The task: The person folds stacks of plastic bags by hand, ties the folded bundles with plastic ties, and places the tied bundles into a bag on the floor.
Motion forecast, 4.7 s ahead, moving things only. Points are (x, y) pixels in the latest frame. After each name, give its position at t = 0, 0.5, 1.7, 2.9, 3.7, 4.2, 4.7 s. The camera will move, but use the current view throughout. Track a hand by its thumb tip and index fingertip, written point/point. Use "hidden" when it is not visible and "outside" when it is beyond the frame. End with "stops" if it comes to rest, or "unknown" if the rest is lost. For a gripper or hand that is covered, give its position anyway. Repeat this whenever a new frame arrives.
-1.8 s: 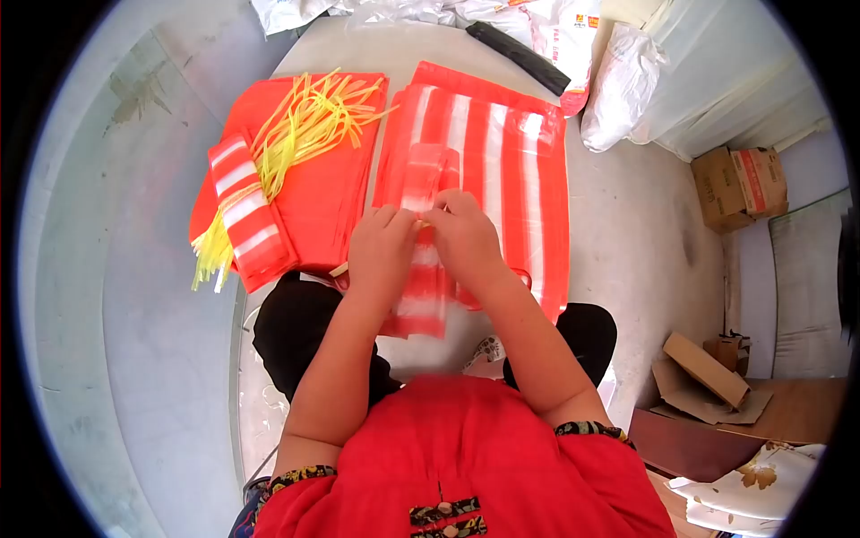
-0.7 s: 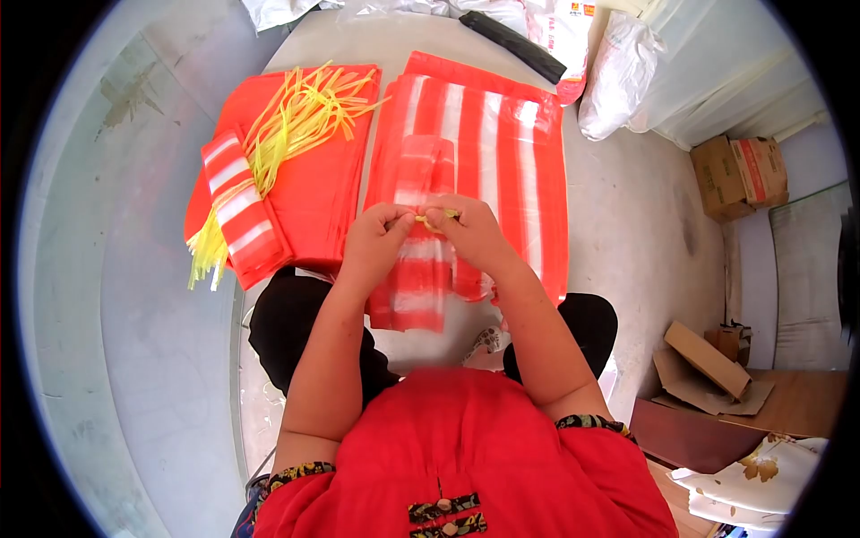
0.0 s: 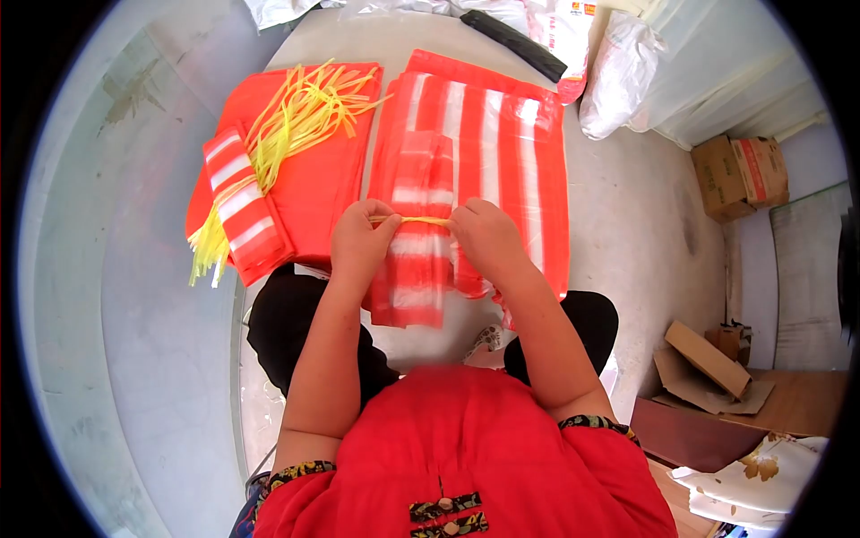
folded red-and-white striped bag bundle: (419, 230) (413, 230) (418, 231) (416, 234) (420, 236) (421, 269) (492, 304)
yellow plastic tie: (422, 219) (408, 222) (430, 210) (411, 218) (416, 225) (426, 257) (490, 293)
left hand: (395, 216)/(390, 220) (395, 219)/(386, 222) (410, 222)/(412, 212) (404, 213)/(404, 220) (404, 235)/(397, 216) (414, 256)/(425, 251) (496, 300)/(496, 283)
right hand: (457, 229)/(458, 227) (424, 206)/(425, 229) (423, 219)/(422, 214) (419, 225)/(413, 220) (443, 235)/(458, 195) (460, 262)/(466, 228) (513, 290)/(513, 254)

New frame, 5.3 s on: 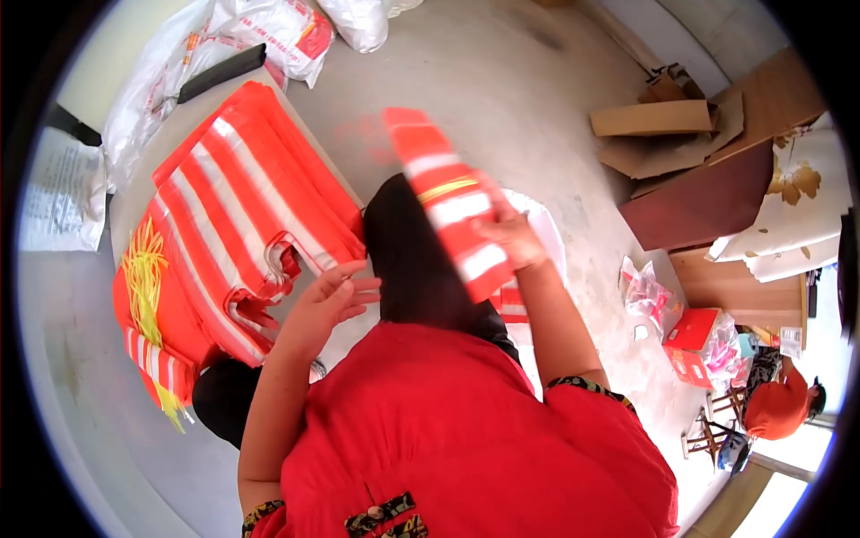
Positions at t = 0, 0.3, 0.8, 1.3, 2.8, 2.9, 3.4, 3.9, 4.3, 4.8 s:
folded red-and-white striped bag bundle: (450, 202) (523, 241) (497, 267) (483, 274) hidden hidden hidden hidden hidden hidden
yellow plastic tie: (447, 190) (525, 232) (498, 256) (482, 276) hidden hidden hidden hidden hidden hidden
left hand: (347, 280)/(362, 262) (337, 320)/(341, 314) (333, 345)/(333, 340) (335, 358)/(335, 350) (345, 371)/(340, 361) (345, 370)/(339, 360) (341, 359)/(336, 351) (334, 352)/(330, 344) (342, 352)/(336, 345) (336, 356)/(336, 354)
right hand: (471, 223)/(473, 177) (537, 260)/(535, 228) (506, 291)/(501, 280) (484, 310)/(482, 302) (472, 243)/(473, 240) (476, 228)/(478, 227) (391, 164)/(389, 147) (387, 189)/(394, 181) (384, 185)/(391, 173) (394, 178)/(398, 169)

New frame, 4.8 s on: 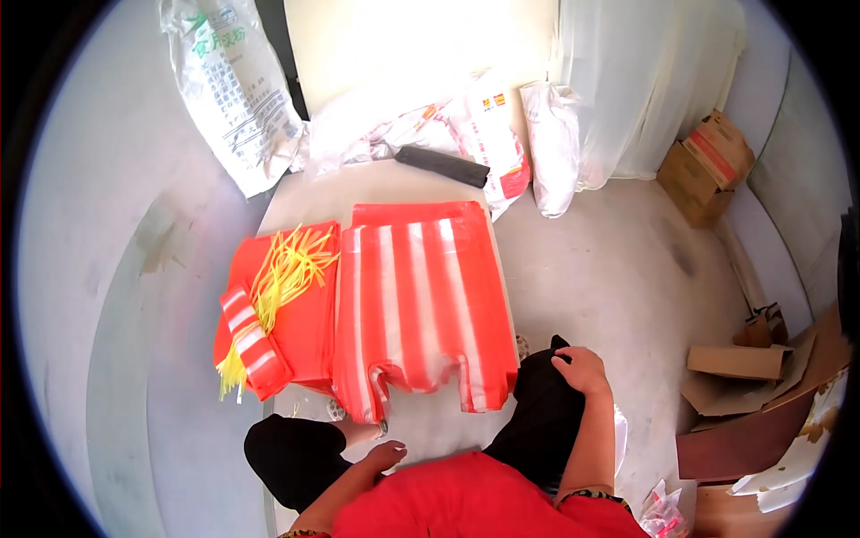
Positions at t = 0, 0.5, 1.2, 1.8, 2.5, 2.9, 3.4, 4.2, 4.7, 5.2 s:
left hand: (406, 451)/(404, 448) (406, 448)/(404, 448) (407, 447)/(405, 448) (404, 448)/(403, 449) (405, 448)/(403, 449) (406, 448)/(403, 449) (407, 450)/(404, 446) (379, 359)/(369, 331) (373, 364)/(369, 332) (386, 369)/(388, 338)
right hand: (556, 360)/(558, 353) (572, 361)/(575, 358) (567, 358)/(571, 358) (541, 350)/(547, 349) (566, 355)/(568, 354) (569, 355)/(572, 355) (572, 355)/(574, 354) (571, 354)/(573, 352) (441, 370)/(432, 357) (427, 369)/(413, 353)

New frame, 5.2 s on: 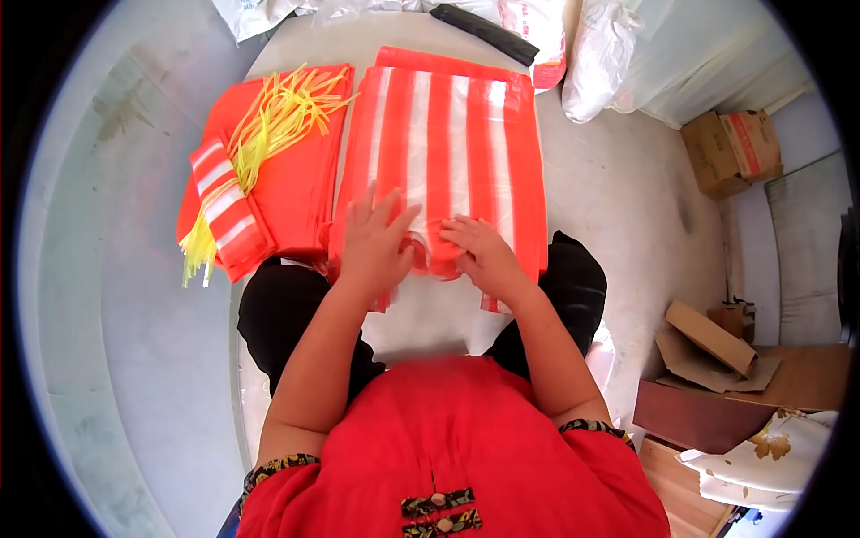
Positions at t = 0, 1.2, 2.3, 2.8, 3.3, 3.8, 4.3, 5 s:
left hand: (405, 246)/(415, 207) (329, 187)/(338, 176) (356, 249)/(352, 215) (367, 200)/(359, 209) (389, 202)/(382, 187) (426, 234)/(440, 221) (424, 252)/(443, 223) (418, 241)/(438, 223)
right hand: (456, 254)/(443, 231) (459, 212)/(453, 217) (371, 293)/(354, 284) (441, 219)/(445, 198) (456, 216)/(458, 202) (474, 235)/(471, 213) (459, 248)/(454, 239) (461, 237)/(457, 239)

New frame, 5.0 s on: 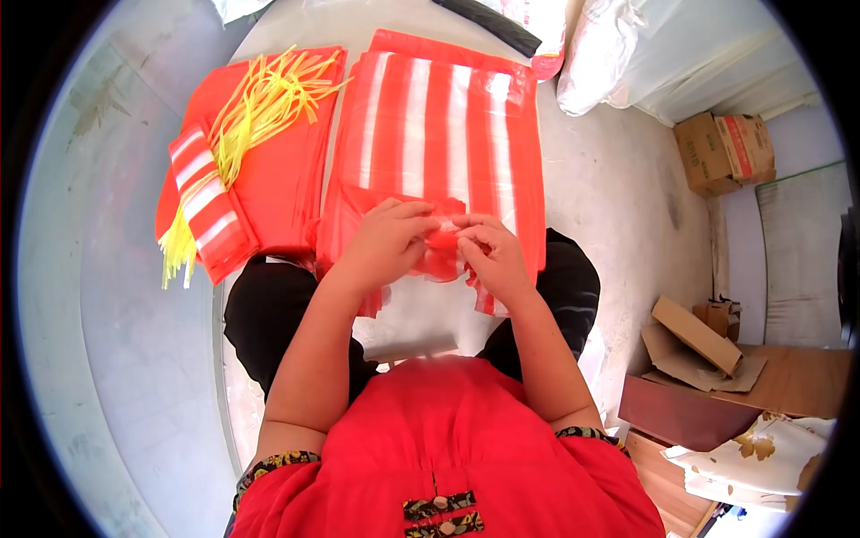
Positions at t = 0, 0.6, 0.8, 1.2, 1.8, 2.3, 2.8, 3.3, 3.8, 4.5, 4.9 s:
thin stack of red-and-white striped plastic bags: (430, 149) (431, 149) (434, 152) (436, 150) (435, 154) (428, 146) (431, 145) (433, 146) (437, 146) (435, 140) (431, 172)
left hand: (414, 243)/(436, 224) (424, 235)/(436, 216) (427, 230)/(441, 215) (425, 228)/(438, 212) (420, 244)/(452, 228) (421, 248)/(441, 232) (422, 251)/(436, 241) (431, 224)/(435, 213) (426, 212)/(431, 204) (392, 216)/(409, 195) (371, 225)/(371, 209)
right hand: (461, 240)/(456, 241) (501, 212)/(494, 205) (549, 210)/(542, 197) (542, 201)/(542, 187) (523, 257)/(516, 231) (475, 203)/(461, 193) (451, 207)/(453, 186) (459, 200)/(449, 191) (460, 238)/(449, 220) (473, 219)/(453, 199) (483, 220)/(473, 212)

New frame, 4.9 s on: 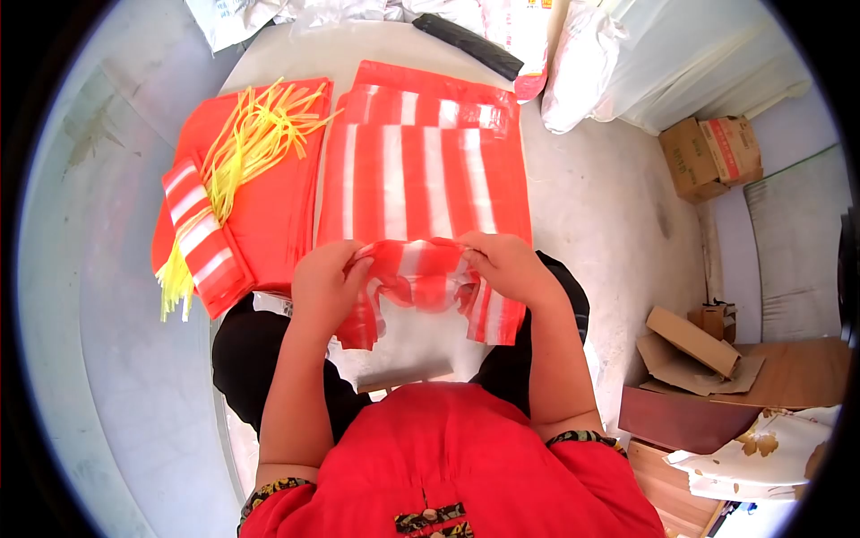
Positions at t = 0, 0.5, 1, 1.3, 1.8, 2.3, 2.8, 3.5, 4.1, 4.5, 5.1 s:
thin stack of red-and-white striped plastic bags: (418, 208) (407, 210) (420, 218) (419, 216) (419, 216) (416, 218) (436, 248) (439, 238) (447, 235) (441, 236) (439, 235)
left hand: (361, 263)/(362, 247) (346, 254)/(345, 236) (344, 252)/(335, 251) (344, 257)/(329, 260) (335, 266)/(330, 261) (340, 284)/(339, 254) (350, 271)/(348, 264) (361, 223)/(352, 223) (404, 247)/(399, 210) (397, 275)/(410, 227) (383, 268)/(399, 229)
right hand: (470, 253)/(460, 245) (462, 225)/(459, 209) (504, 264)/(498, 238) (500, 254)/(496, 250) (505, 255)/(496, 252) (501, 276)/(492, 249) (531, 259)/(531, 256) (515, 239)/(514, 226) (487, 250)/(497, 213) (467, 276)/(467, 226) (483, 269)/(464, 227)

